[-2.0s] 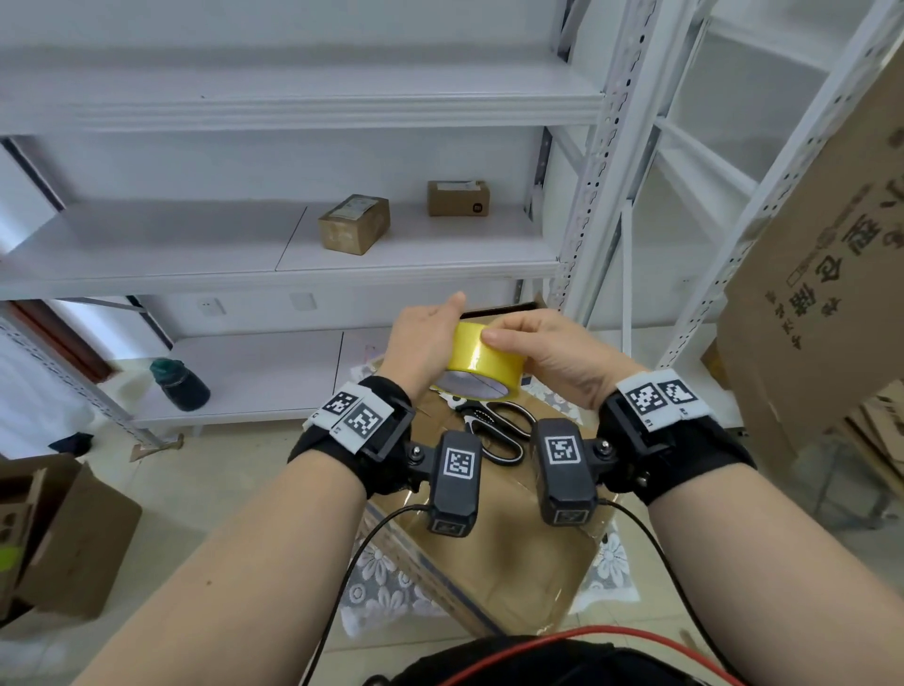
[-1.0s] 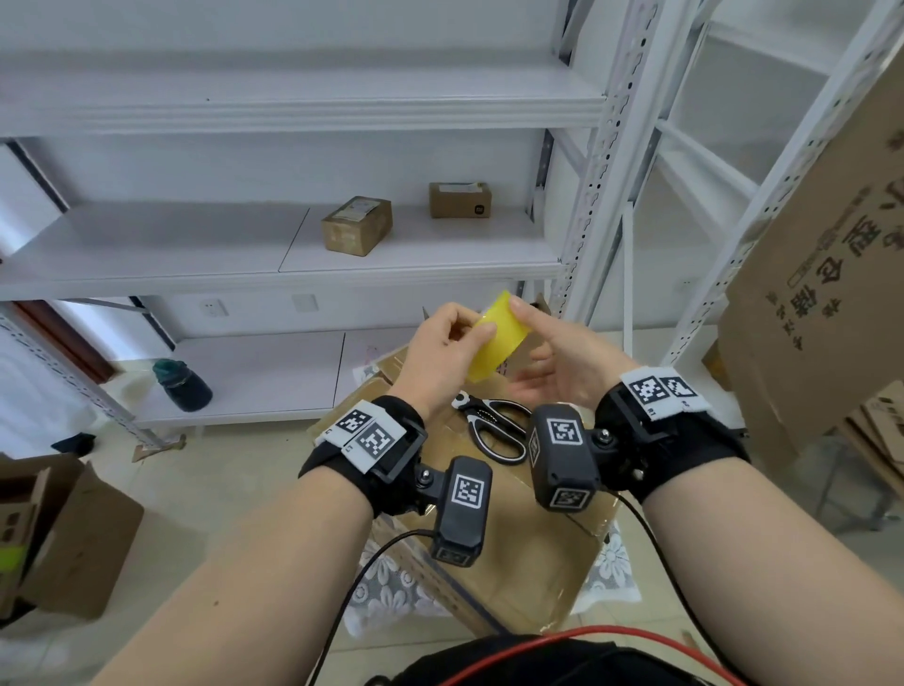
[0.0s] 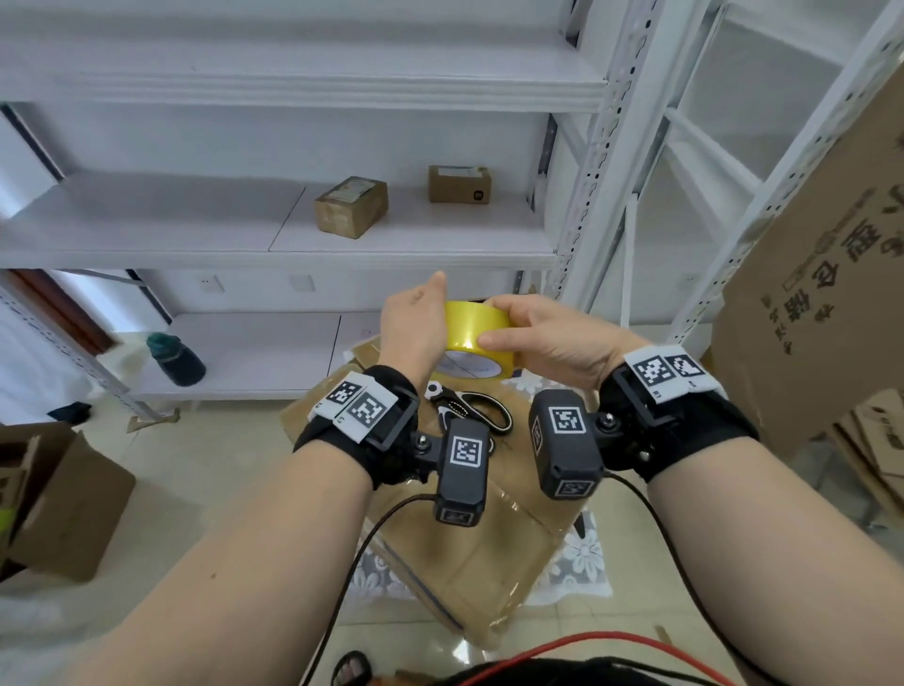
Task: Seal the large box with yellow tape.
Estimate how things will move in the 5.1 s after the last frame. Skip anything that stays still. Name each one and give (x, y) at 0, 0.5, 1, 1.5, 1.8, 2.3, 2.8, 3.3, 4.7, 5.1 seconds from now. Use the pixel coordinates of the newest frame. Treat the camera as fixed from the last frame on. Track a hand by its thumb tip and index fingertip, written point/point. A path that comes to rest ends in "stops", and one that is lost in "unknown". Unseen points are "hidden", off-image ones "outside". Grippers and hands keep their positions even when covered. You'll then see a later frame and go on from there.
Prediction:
yellow tape roll: (475, 339) (450, 323) (416, 324) (400, 329) (393, 339) (379, 350) (415, 312) (405, 319) (399, 328) (416, 330)
left hand: (440, 269)/(446, 301) (423, 260)/(420, 291) (403, 258)/(388, 288) (395, 263)/(367, 286) (386, 270)/(363, 295) (386, 277)/(353, 302) (396, 305)/(395, 284) (388, 315)/(388, 312) (381, 294)/(378, 297) (399, 313)/(399, 297)
right hand: (468, 345)/(463, 329) (450, 332)/(453, 322) (411, 332)/(414, 324) (396, 333)/(398, 327) (378, 345)/(389, 333) (376, 347)/(372, 352) (421, 292)/(407, 307) (410, 306)/(404, 319) (384, 349)/(388, 332) (398, 351)/(428, 348)

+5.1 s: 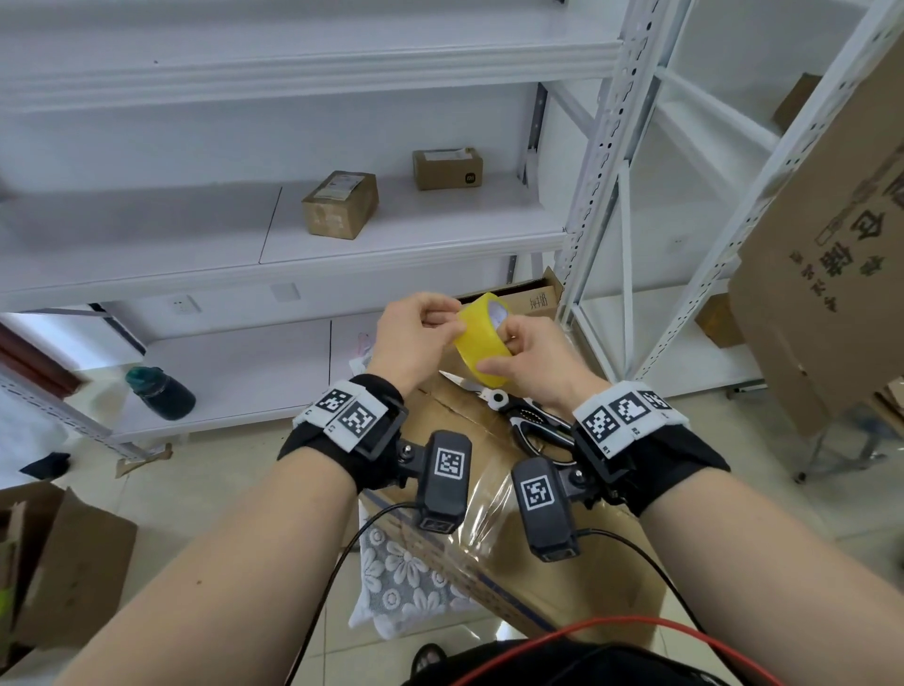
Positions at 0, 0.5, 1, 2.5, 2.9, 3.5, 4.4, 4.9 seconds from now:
yellow tape roll: (483, 339) (496, 333) (500, 365) (462, 389) (459, 387) (458, 387) (521, 421) (517, 427)
left hand: (461, 323)/(458, 305) (457, 324)/(465, 322) (471, 315)/(462, 317) (369, 358)/(364, 360) (384, 389)/(385, 387) (411, 364)/(396, 392) (417, 362)/(400, 401) (440, 376)/(432, 350)
right hand: (469, 367)/(498, 358) (484, 351)/(506, 348) (478, 358)/(480, 359) (407, 363)/(435, 360) (406, 364)/(429, 362) (410, 364)/(437, 379) (469, 387)/(500, 396) (472, 389)/(516, 435)

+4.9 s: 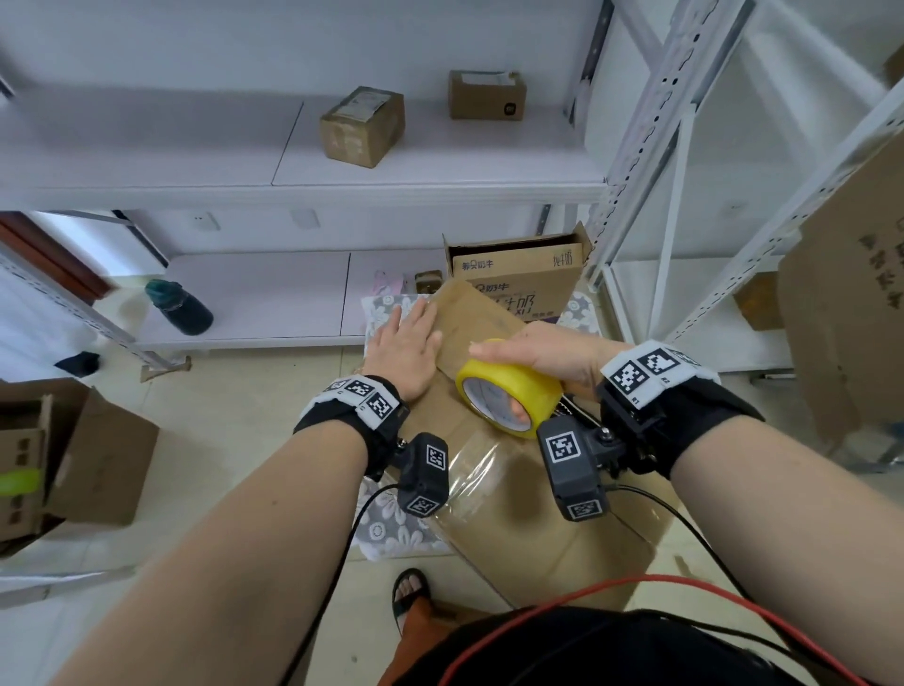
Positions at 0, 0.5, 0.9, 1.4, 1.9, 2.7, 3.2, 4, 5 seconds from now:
yellow tape roll: (507, 395) (576, 450) (596, 462) (618, 494) (624, 514) (770, 629) (778, 629) (749, 602) (749, 602)
black and white scissors: (573, 410) (573, 410) (573, 410) (573, 410) (573, 410) (573, 410) (573, 410) (598, 429) (644, 368)
left hand: (437, 329)/(434, 300) (445, 332)/(440, 301) (452, 334)/(442, 302) (478, 368)/(465, 325) (498, 397)/(476, 349) (496, 408)/(479, 370) (527, 427)/(497, 375) (554, 456)/(533, 394) (546, 464)/(507, 393)
right hand: (463, 349)/(504, 402) (502, 383)/(534, 393) (510, 396)/(524, 386) (514, 408)/(546, 420) (506, 404)/(547, 421) (582, 463)/(603, 456) (593, 467)/(612, 451) (635, 412)/(635, 422) (697, 347)/(679, 350)

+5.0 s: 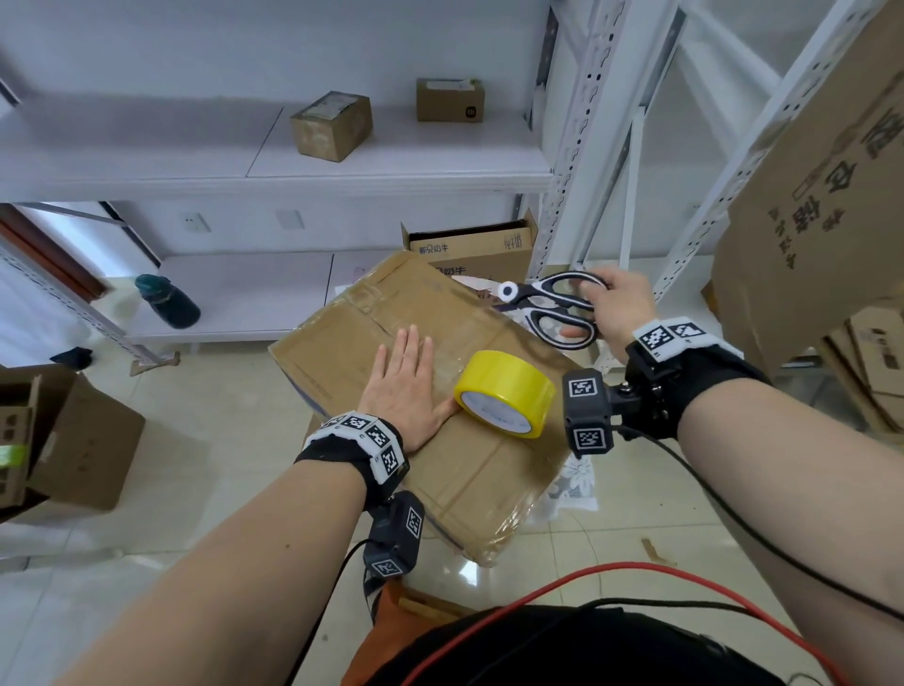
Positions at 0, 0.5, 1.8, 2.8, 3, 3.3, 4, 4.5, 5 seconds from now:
yellow tape roll: (503, 393) (503, 393) (624, 478) (655, 542) (660, 540) (663, 542) (688, 561) (680, 575) (661, 565)
black and white scissors: (534, 300) (481, 321) stops
left hand: (459, 392)/(427, 333) (464, 389)/(460, 338) (477, 389)/(459, 340) (488, 398)/(461, 347) (511, 392)/(470, 340) (549, 421)/(503, 359) (549, 419)/(503, 358) (580, 459)/(522, 373) (588, 475)/(561, 357)
right hand: (582, 283)/(564, 284) (524, 328)/(527, 309) (541, 407)/(557, 419) (552, 465)/(568, 463) (553, 469)/(577, 464) (556, 471)/(577, 458) (571, 482)/(576, 506) (560, 482)/(580, 509) (564, 496)/(570, 513)

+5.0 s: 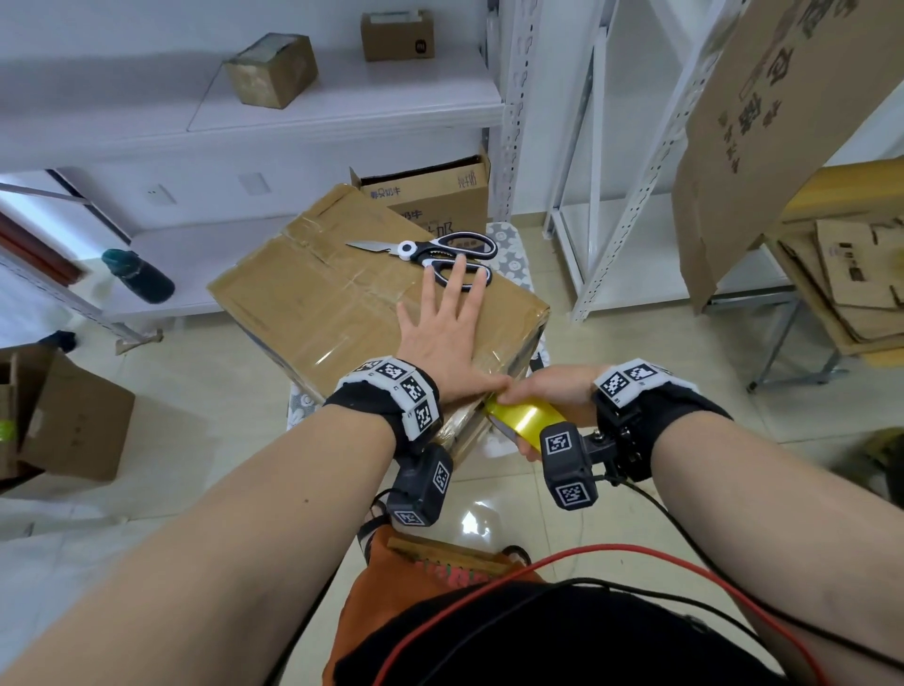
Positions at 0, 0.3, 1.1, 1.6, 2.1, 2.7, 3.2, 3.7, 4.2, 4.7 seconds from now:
yellow tape roll: (524, 421) (524, 413) (534, 436) (524, 431) (517, 429) (507, 430) (507, 430) (507, 430) (507, 430) (561, 489)
black and white scissors: (429, 255) (429, 255) (429, 255) (429, 255) (429, 255) (429, 255) (436, 266) (465, 268) (560, 313) (591, 370)
left hand: (514, 381)/(483, 269) (517, 375)/(479, 283) (507, 406)/(480, 287) (512, 407)/(485, 287) (502, 401)/(481, 287) (501, 375)/(484, 292) (466, 335)/(470, 318) (453, 348)/(473, 305) (499, 363)/(515, 336) (531, 408)/(533, 440)
right hand: (492, 404)/(504, 423) (503, 419)/(513, 432) (501, 416)/(516, 416) (489, 410)/(508, 401) (482, 403)/(496, 396) (571, 335)/(562, 341) (469, 284)/(462, 279) (454, 297)/(488, 266) (530, 317)/(559, 314) (580, 403)/(618, 394)

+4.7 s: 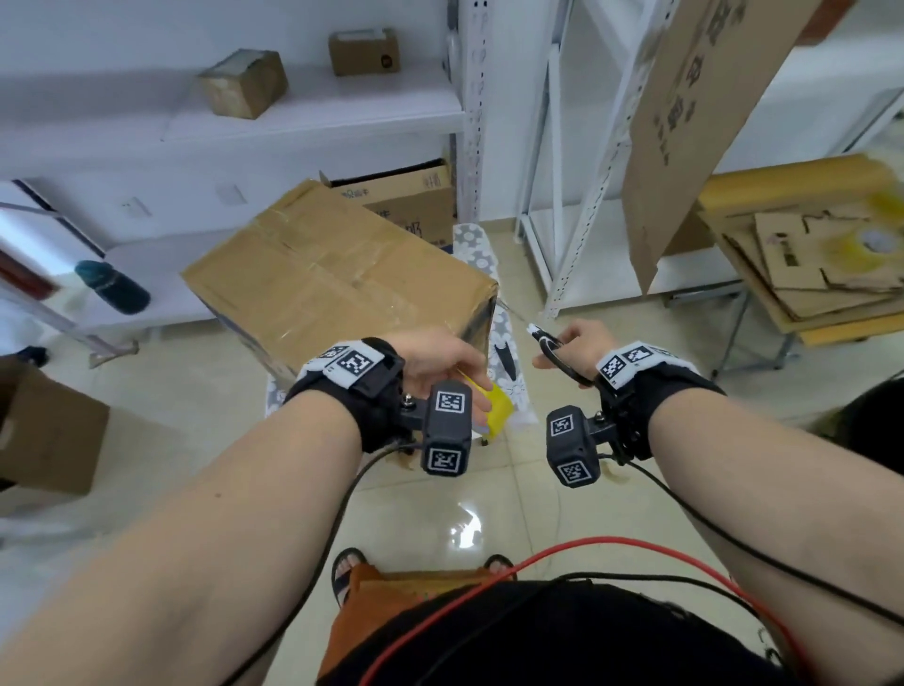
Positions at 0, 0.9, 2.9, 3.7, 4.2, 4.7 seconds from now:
yellow tape roll: (489, 406) (481, 392) (474, 391) (473, 396) (465, 400) (464, 414)
black and white scissors: (545, 344) (521, 348) (513, 334) (518, 352) (517, 357) (515, 368)
left hand: (482, 368)/(484, 395) (477, 375)/(496, 388) (483, 383)/(490, 397) (474, 380)/(488, 396) (477, 390)/(489, 412) (476, 405)/(485, 422)
right hand: (529, 365)/(561, 354) (533, 373)/(538, 346) (527, 338)/(527, 319) (526, 340)/(531, 338) (509, 383)/(523, 357) (521, 393)/(533, 365)

